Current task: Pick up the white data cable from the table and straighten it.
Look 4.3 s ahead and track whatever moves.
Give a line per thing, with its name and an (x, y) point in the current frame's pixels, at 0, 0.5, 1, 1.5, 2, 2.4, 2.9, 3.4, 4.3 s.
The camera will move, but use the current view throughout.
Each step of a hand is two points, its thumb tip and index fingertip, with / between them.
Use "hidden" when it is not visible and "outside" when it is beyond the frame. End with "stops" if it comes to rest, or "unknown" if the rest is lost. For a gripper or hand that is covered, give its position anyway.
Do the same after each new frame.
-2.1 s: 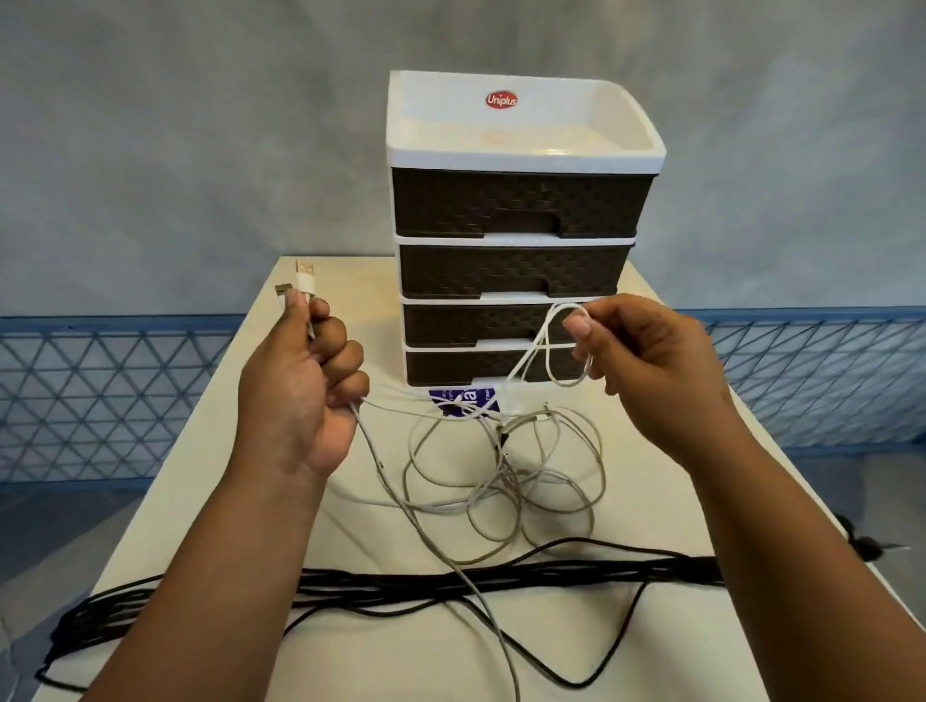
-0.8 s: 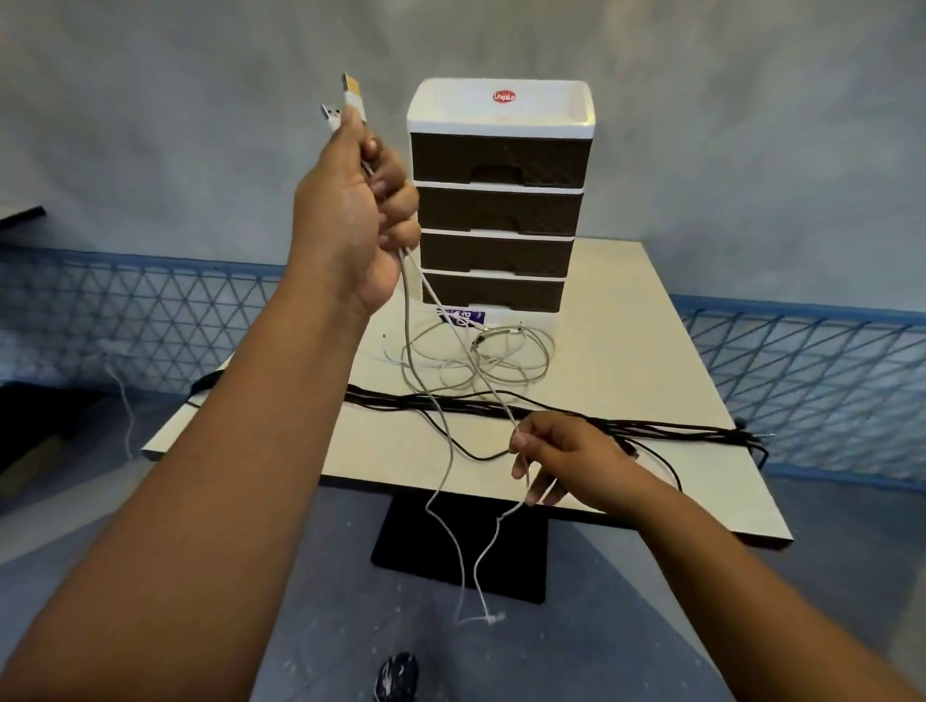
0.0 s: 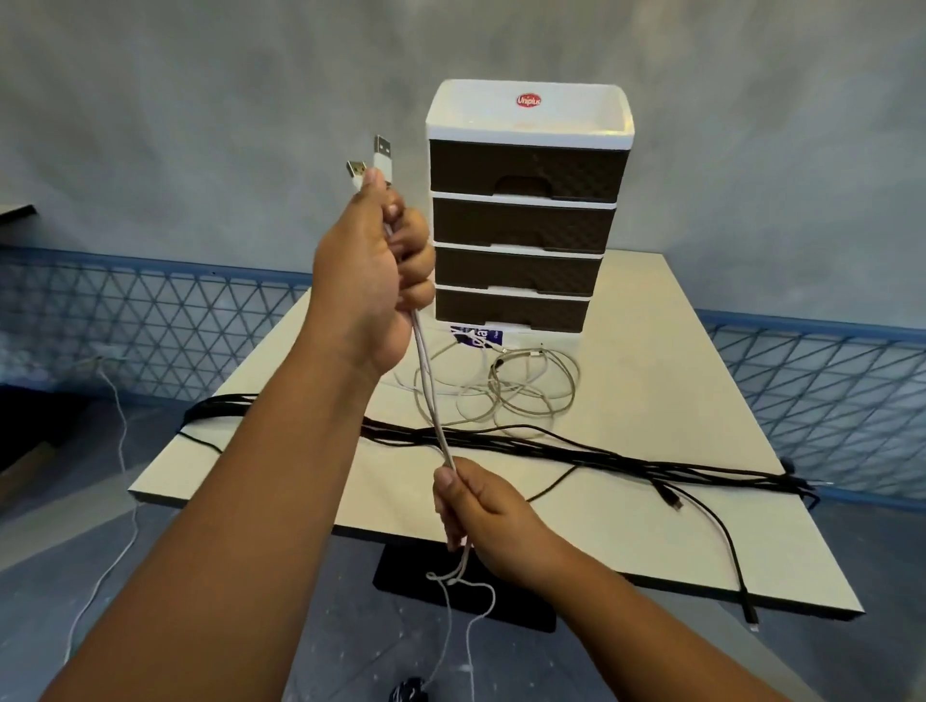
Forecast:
bunch of white data cables: (430, 391) (372, 341) (348, 351) (385, 332) (348, 308) (359, 320) (381, 325) (358, 304) (343, 276)
white data cable: (434, 391) (434, 391) (430, 309) (399, 312) (411, 308) (464, 256) (470, 270) (432, 311) (453, 124)
left hand: (372, 174)/(406, 218) (342, 191)/(355, 215) (350, 245)/(353, 257) (389, 228)/(405, 255) (298, 171)/(313, 191) (377, 208)/(387, 223) (373, 186)/(414, 214) (377, 188)/(364, 211) (360, 157)/(352, 199)
right hand: (433, 470)/(436, 510) (436, 375)/(433, 381) (435, 318)/(430, 316) (398, 314)/(396, 309) (469, 339)/(465, 341) (452, 167)/(439, 155) (423, 173)/(401, 157) (449, 289)/(441, 283) (496, 166)/(487, 178)

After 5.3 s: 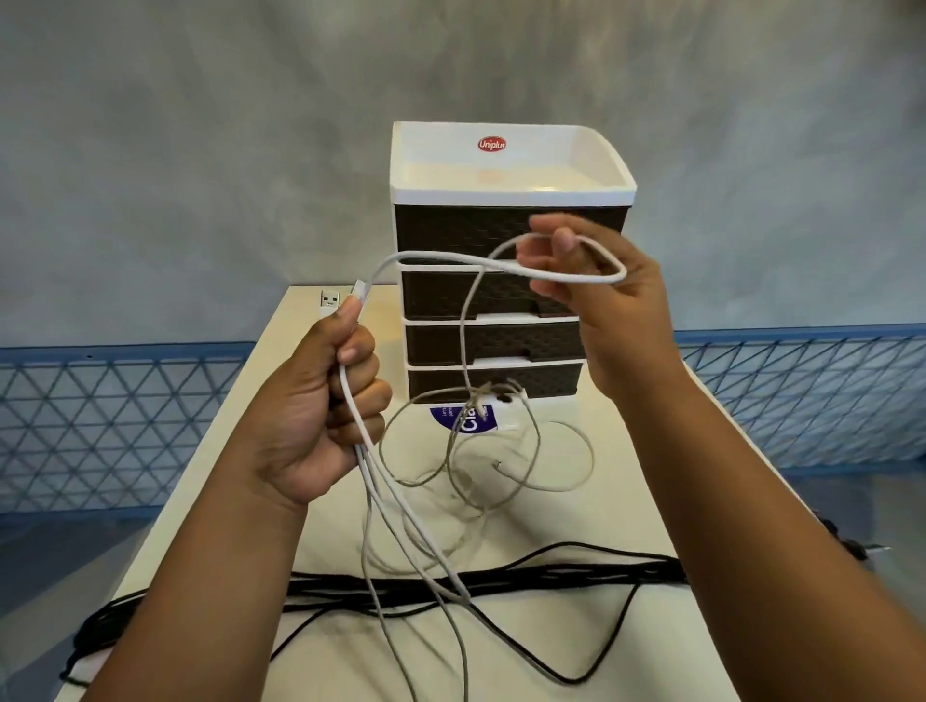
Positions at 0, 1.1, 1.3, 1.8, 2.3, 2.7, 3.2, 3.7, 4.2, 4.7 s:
bunch of white data cables: (372, 507) (325, 519) (324, 528) (349, 564) outside outside outside outside outside outside
white data cable: (499, 266) (472, 389) (474, 386) (480, 398) (573, 504) (630, 646) outside outside outside outside
left hand: (349, 302)/(343, 364) (365, 362)/(341, 404) (362, 360)/(336, 404) (377, 379)/(354, 430) (447, 496)/(420, 566) (505, 681)/outside outside outside outside (624, 614)/(664, 573)
right hand: (559, 242)/(536, 228) (488, 497)/(508, 503) (491, 421)/(492, 427) (541, 368)/(536, 374) (599, 526)/(604, 540) (641, 574)/(663, 602) outside (750, 655)/(661, 678) outside outside

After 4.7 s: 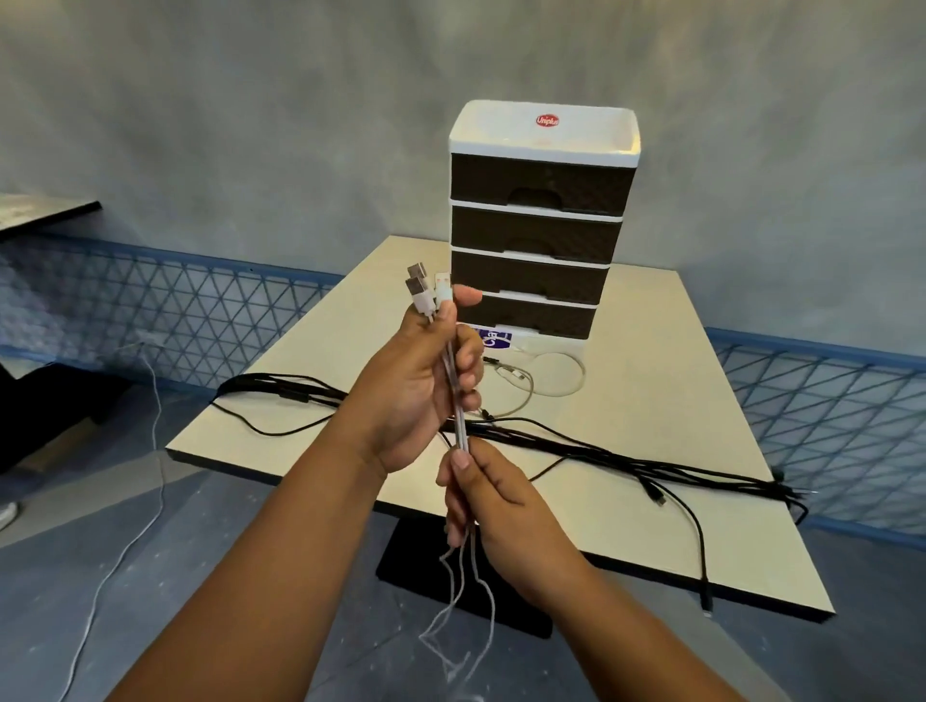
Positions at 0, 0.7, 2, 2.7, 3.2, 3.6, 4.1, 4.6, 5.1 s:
bunch of white data cables: (460, 427) (407, 361) (398, 322) (367, 297) (362, 301) (362, 303) (362, 305) (366, 305) (408, 311)
white data cable: (462, 434) (408, 365) hidden (367, 302) (362, 305) (361, 308) hidden hidden hidden
beige cable with black tape: (506, 388) (506, 388) (453, 361) (468, 382) (493, 334) (445, 354) (446, 358) (461, 357) (453, 372)
thin off-white data cable: (557, 371) (557, 371) (557, 371) (557, 371) (557, 371) (557, 371) (487, 378) (479, 339) (454, 329)
left hand: (450, 303)/(484, 302) (382, 223)/(396, 231) (435, 230)/(445, 246) (392, 206)/(373, 228) (377, 207)/(361, 228) (378, 206)/(361, 229) (378, 209)/(362, 233) (388, 213)/(374, 230) (437, 225)/(449, 240)
right hand: (456, 450)/(440, 482) (454, 387)/(452, 407) (423, 233)/(441, 243) (450, 385)/(443, 380) (531, 276)/(529, 276) (501, 351)/(507, 367) (523, 371)/(523, 371) (556, 260)/(550, 266) (452, 244)/(446, 234)

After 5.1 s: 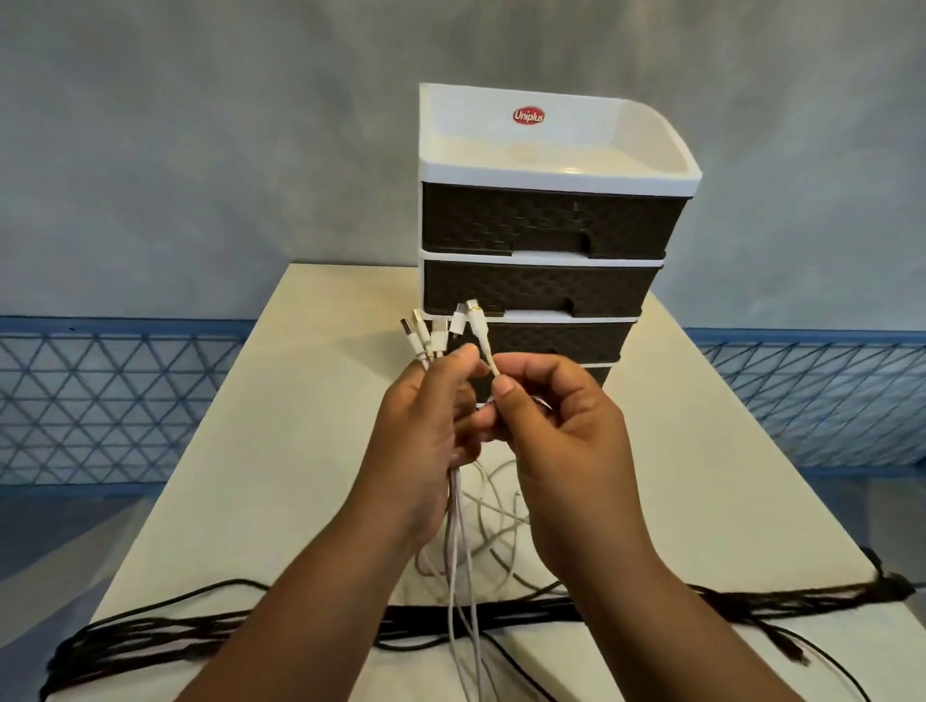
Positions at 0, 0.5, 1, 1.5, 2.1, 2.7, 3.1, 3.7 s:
bunch of white data cables: (454, 536) (473, 567) (486, 567) outside hidden hidden hidden hidden
beige cable with black tape: (492, 543) (507, 582) (547, 577) (811, 377) hidden hidden hidden hidden
thin off-white data cable: (492, 485) (521, 502) (655, 669) (910, 507) hidden hidden hidden hidden
left hand: (465, 346)/(492, 372) (454, 335)/(495, 365) (384, 220)/(440, 278) unknown
right hand: (502, 382)/(489, 365) (461, 474)/(491, 422) (523, 604)/(511, 571) (692, 303)/(680, 301) unknown

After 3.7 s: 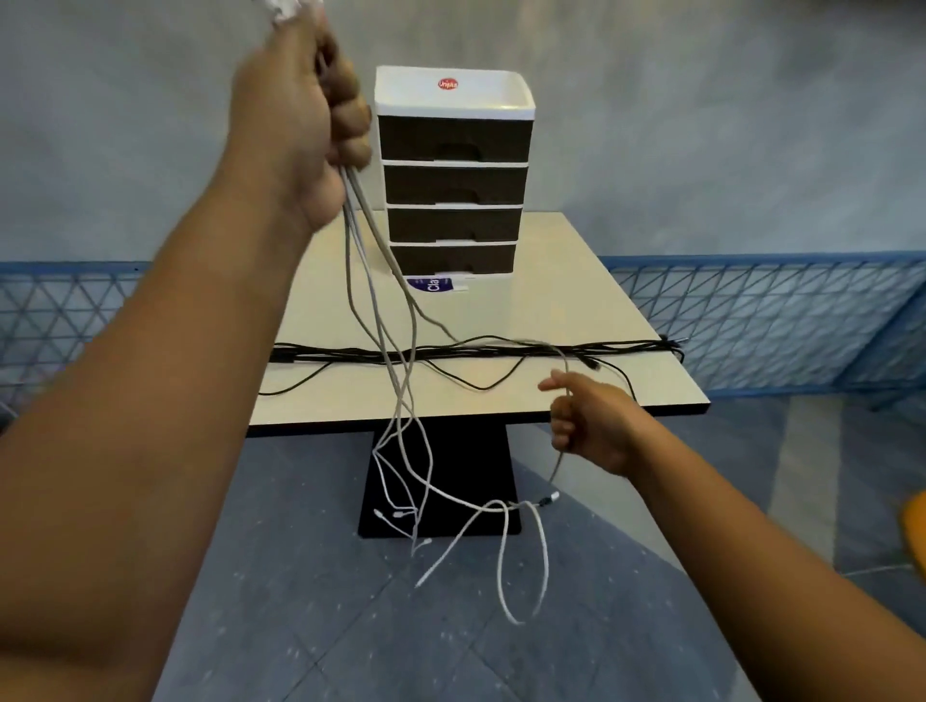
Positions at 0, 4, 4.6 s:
bunch of white data cables: hidden (494, 310) (368, 336)
beige cable with black tape: hidden (508, 330) (380, 345)
thin off-white data cable: hidden (504, 331) (376, 346)

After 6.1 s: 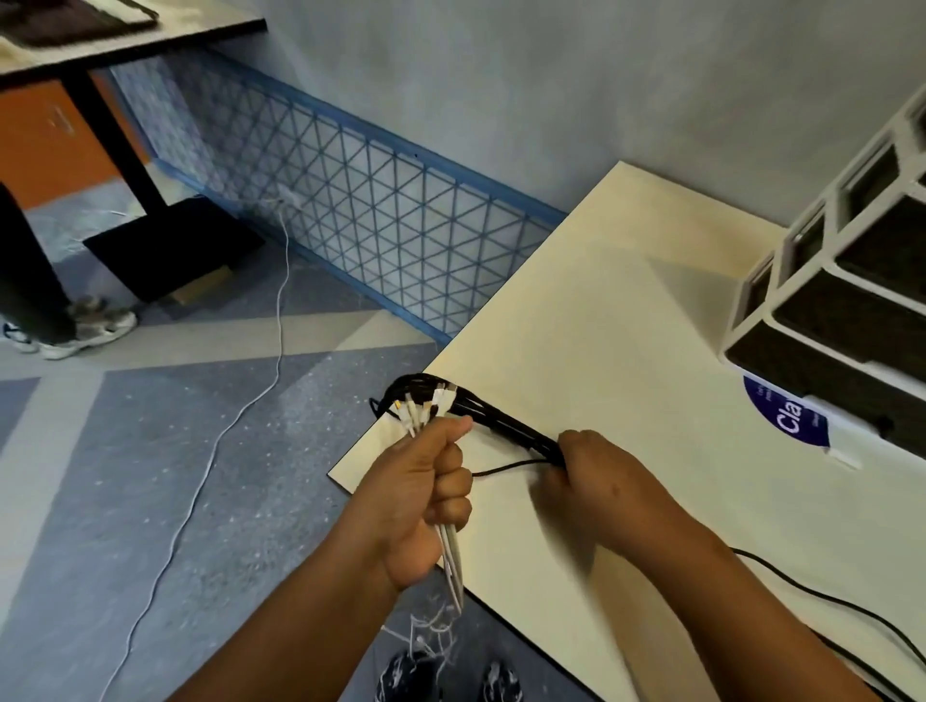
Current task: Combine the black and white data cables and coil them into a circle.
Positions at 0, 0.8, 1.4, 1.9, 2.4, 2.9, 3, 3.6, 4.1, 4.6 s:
bunch of white data cables: (450, 557) (511, 533) (495, 560) (454, 545) (438, 557) (468, 516) (477, 509) (451, 554) (446, 543) (459, 547)
bundle of black data cables: (550, 449) (550, 466) (517, 448) (512, 473) (599, 495) (619, 467) (585, 503) (480, 468) (481, 467) (509, 501)
left hand: (468, 425)/(433, 444) (501, 365)/(507, 385) (505, 388)/(510, 419) (447, 378)/(446, 402) (513, 396)/(522, 429) (460, 351)/(512, 411) (429, 327)/(525, 385) (468, 317)/(481, 345) (462, 311)/(447, 352) (517, 308)/(527, 350)
right hand: (543, 456)/(565, 469) (592, 504)/(583, 514) (506, 462)/(517, 477) (497, 521)/(504, 528) (512, 385)/(519, 407) (559, 329)/(556, 342) (504, 391)/(500, 401) (464, 496)/(482, 522) (462, 502)/(474, 529) (457, 530)/(492, 500)

